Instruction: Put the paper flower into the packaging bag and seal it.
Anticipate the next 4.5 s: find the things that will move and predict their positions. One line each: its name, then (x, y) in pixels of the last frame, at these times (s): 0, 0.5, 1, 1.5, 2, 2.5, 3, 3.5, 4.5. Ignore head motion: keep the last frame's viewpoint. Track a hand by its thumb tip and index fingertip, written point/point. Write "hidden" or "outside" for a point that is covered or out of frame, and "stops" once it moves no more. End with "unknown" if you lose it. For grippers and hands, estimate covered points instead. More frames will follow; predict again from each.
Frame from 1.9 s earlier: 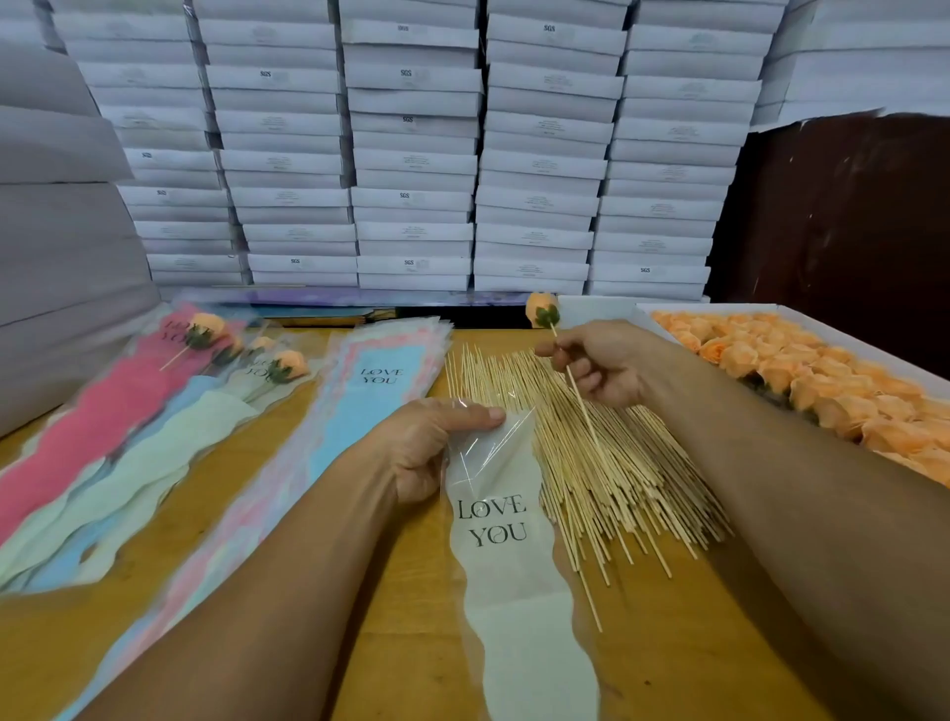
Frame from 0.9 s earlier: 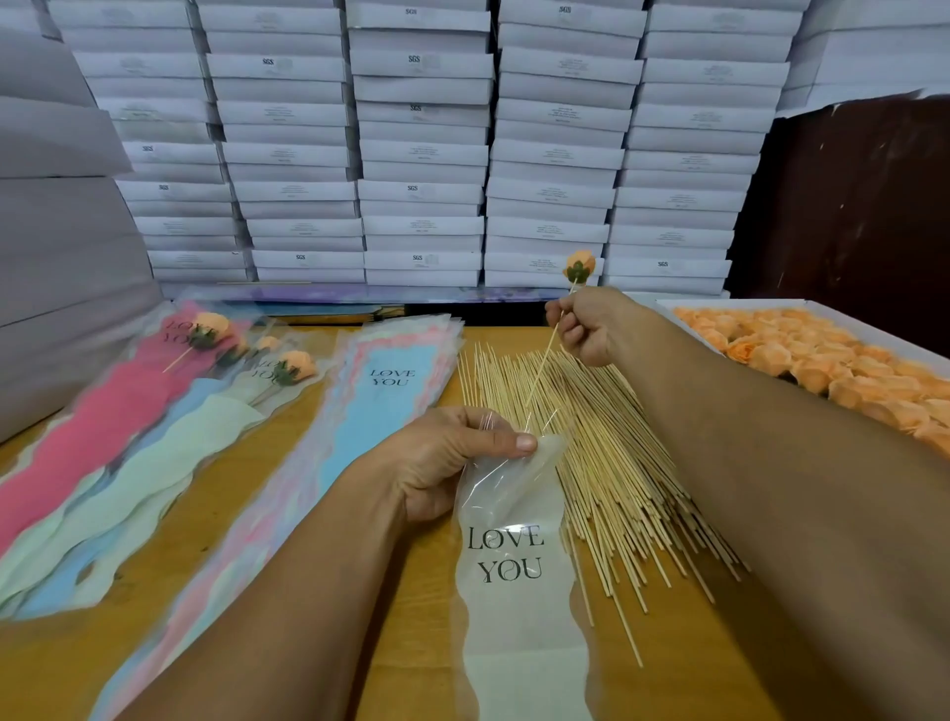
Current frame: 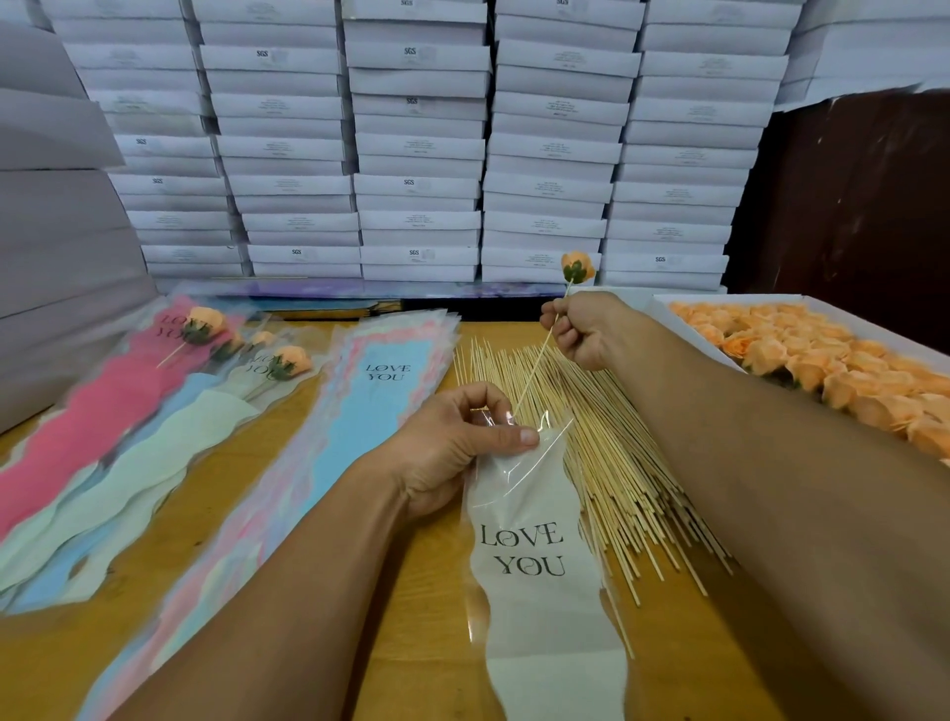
orange paper flower on a stick: (577, 268) (587, 271) (592, 276) (592, 278) (600, 260) (554, 263) (495, 280) (541, 277) (534, 312)
pale green LOVE YOU packaging bag: (543, 624) (571, 616) (553, 644) (544, 647) (538, 650) (552, 634) (586, 596) (550, 607) (558, 629)
left hand: (539, 445)/(512, 424) (536, 441)/(521, 420) (537, 434)/(540, 440) (534, 430)/(537, 445) (528, 429)/(524, 458) (527, 416)/(531, 439) (499, 381)/(511, 405) (507, 391)/(512, 406) (522, 403)/(527, 412)
right hand: (551, 316)/(541, 313) (564, 321)/(554, 316) (564, 326)/(559, 325) (569, 328)/(563, 325) (576, 319)/(566, 314) (549, 325)/(536, 323) (512, 357)/(496, 370) (530, 382)/(516, 368) (535, 363)/(526, 374)

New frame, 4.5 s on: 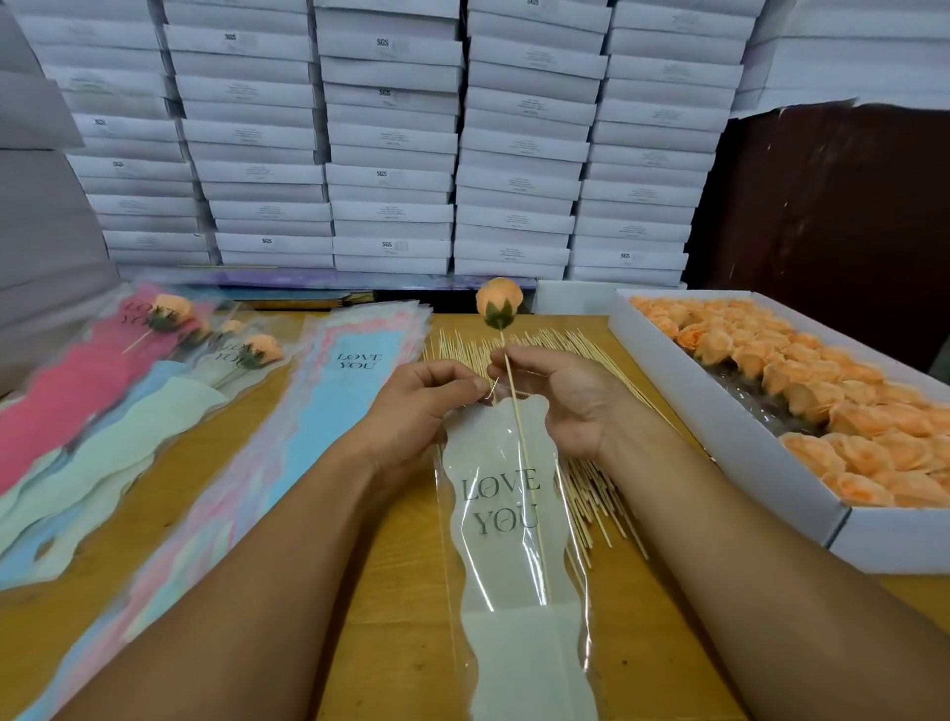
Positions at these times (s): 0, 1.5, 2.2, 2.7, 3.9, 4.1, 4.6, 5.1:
orange paper flower on a stick: (499, 302) (499, 374) (493, 401) (475, 397) (531, 337) (532, 333) (534, 334) (550, 319)
pale green LOVE YOU packaging bag: (517, 595) (501, 600) (428, 581) (471, 565) (452, 492) (455, 490) (453, 493) (450, 502)
left hand: (486, 387)/(491, 396) (486, 379)/(490, 390) (469, 363)/(471, 375) (453, 352)/(457, 363) (450, 308)/(459, 317) (431, 291)/(451, 275) (477, 344)/(452, 368) (500, 460)/(495, 463)
right hand: (500, 350)/(491, 360) (500, 347)/(486, 369) (510, 324)/(477, 392) (478, 371)/(463, 400) (498, 390)/(499, 405) (501, 386)/(501, 402) (502, 382)/(501, 401) (512, 363)/(508, 384)

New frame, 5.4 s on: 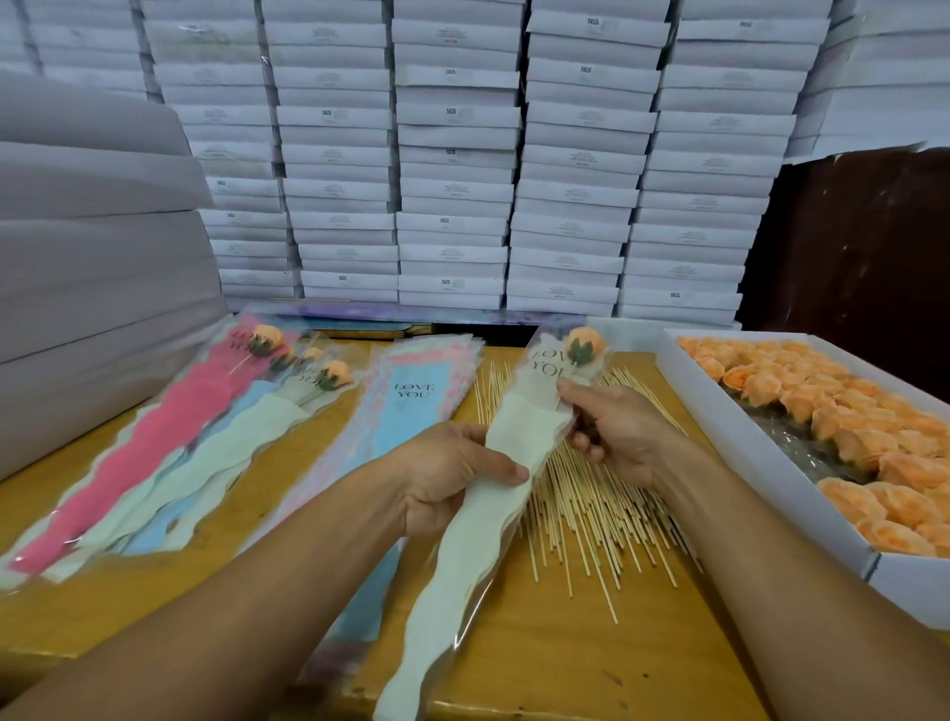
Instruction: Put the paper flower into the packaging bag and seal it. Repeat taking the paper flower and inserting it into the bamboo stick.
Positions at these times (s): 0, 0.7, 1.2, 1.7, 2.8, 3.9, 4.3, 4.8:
orange paper flower on a stick: (583, 346) (293, 313) (265, 333) (281, 338) hidden hidden hidden hidden
pale green LOVE YOU packaging bag: (482, 513) (178, 446) (144, 461) (158, 450) (249, 426) stops
left hand: (522, 486)/(529, 463) (223, 429)/(216, 402) (178, 446)/(173, 418) (193, 420)/(165, 425) (544, 427)/(537, 425) (533, 414)/(528, 421) (558, 409)/(557, 423) (568, 440)/(567, 426)
right hand: (554, 384)/(547, 410) (560, 384)/(538, 422) (562, 387)/(541, 420) (573, 383)/(552, 408) (582, 408)/(576, 425) stops

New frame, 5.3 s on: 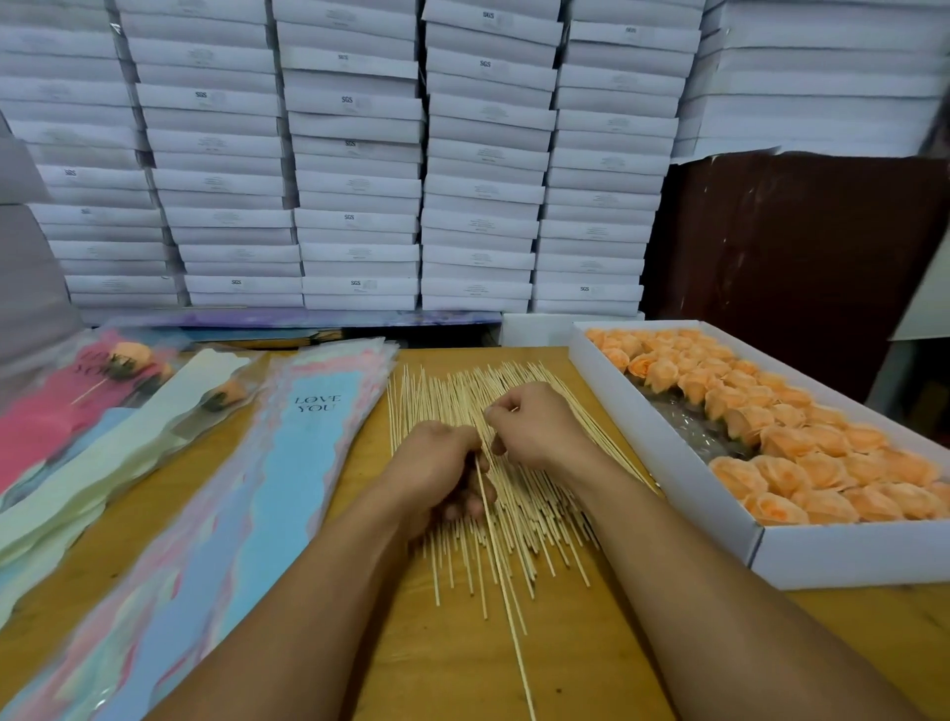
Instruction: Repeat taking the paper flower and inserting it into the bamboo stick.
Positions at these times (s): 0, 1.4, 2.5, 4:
thin bamboo stick: (499, 565) (508, 591) stops
left hand: (474, 440)/(488, 468) (503, 414)/(493, 421) (501, 415)/(494, 428) (449, 379)/(435, 388)
right hand: (495, 408)/(491, 430) (636, 371)/(636, 362) (665, 368)/(663, 359) (478, 417)/(498, 415)

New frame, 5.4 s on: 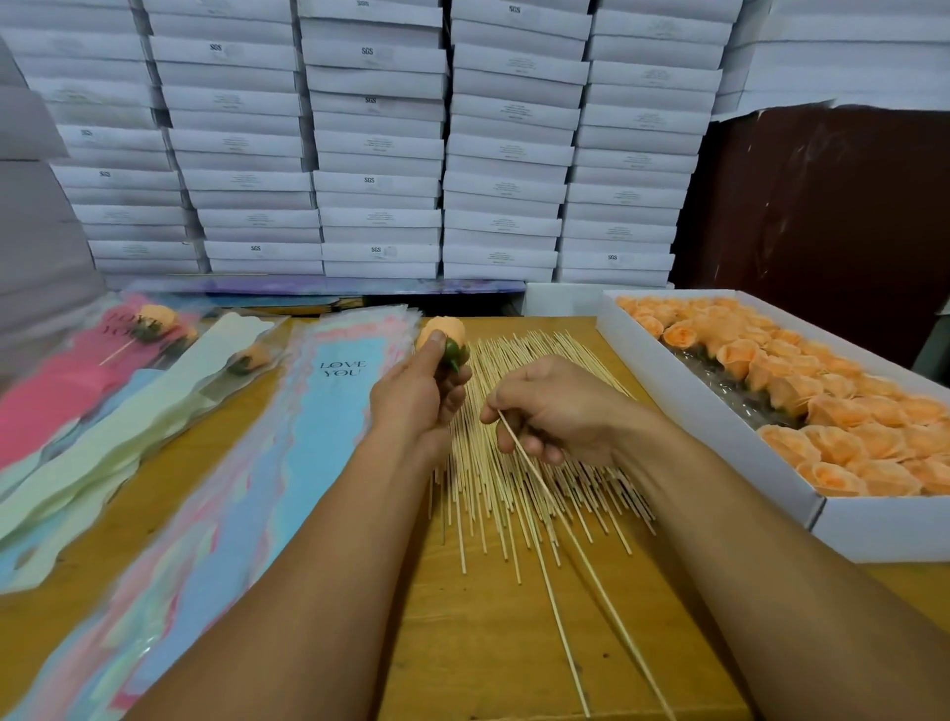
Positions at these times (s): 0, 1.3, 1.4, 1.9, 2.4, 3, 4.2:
thin bamboo stick: (579, 553) (562, 528) (561, 529) (565, 533) (571, 533) (572, 533) (554, 531)
left hand: (441, 337)/(453, 348) (447, 332)/(470, 342) (447, 332)/(471, 343) (447, 330)/(472, 342) (447, 330)/(474, 341) (449, 330)/(477, 343) (458, 347)/(468, 358)
right hand: (491, 404)/(484, 421) (476, 394)/(454, 390) (476, 393)/(455, 387) (476, 392)/(454, 384) (477, 389)/(456, 385) (478, 388)/(458, 379) (477, 401)/(473, 416)

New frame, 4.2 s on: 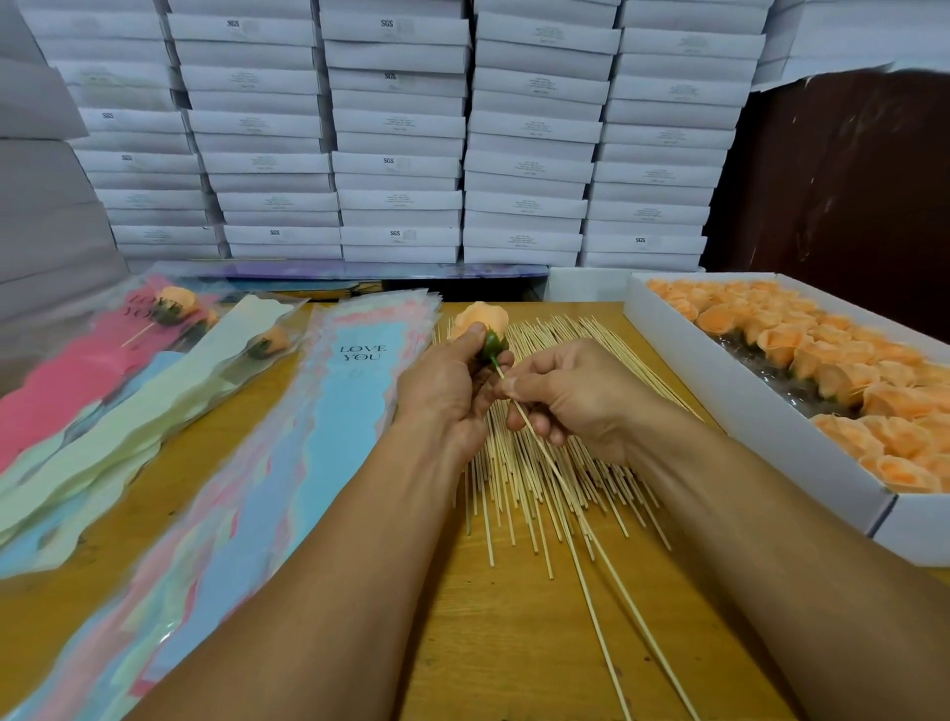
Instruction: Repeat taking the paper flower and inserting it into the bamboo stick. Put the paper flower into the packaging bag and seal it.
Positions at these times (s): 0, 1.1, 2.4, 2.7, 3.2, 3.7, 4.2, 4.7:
orange paper flower head: (481, 330) (516, 317) (512, 328) (511, 321) (569, 280) (553, 284) (515, 309) (528, 314)
thin bamboo stick: (585, 523) (592, 504) (579, 501) (582, 498) (536, 495) (539, 488) (546, 497) (577, 504)
light blue LOVE YOU packaging bag: (327, 453) (327, 453) (327, 453) (340, 479) (469, 550) (495, 486) (494, 515) (463, 542)
left hand: (483, 329)/(493, 340) (392, 272)/(403, 261) (368, 354)/(358, 345) (398, 328)/(387, 339) (533, 398)/(515, 416) (474, 300)/(480, 347) (472, 353)/(479, 367) (479, 397)/(479, 400)
right hand: (503, 385)/(499, 400) (526, 365)/(515, 374) (524, 376)/(513, 387) (526, 368)/(513, 382) (546, 331)/(535, 334) (537, 338)/(523, 342) (509, 366)/(500, 372) (530, 362)/(522, 371)

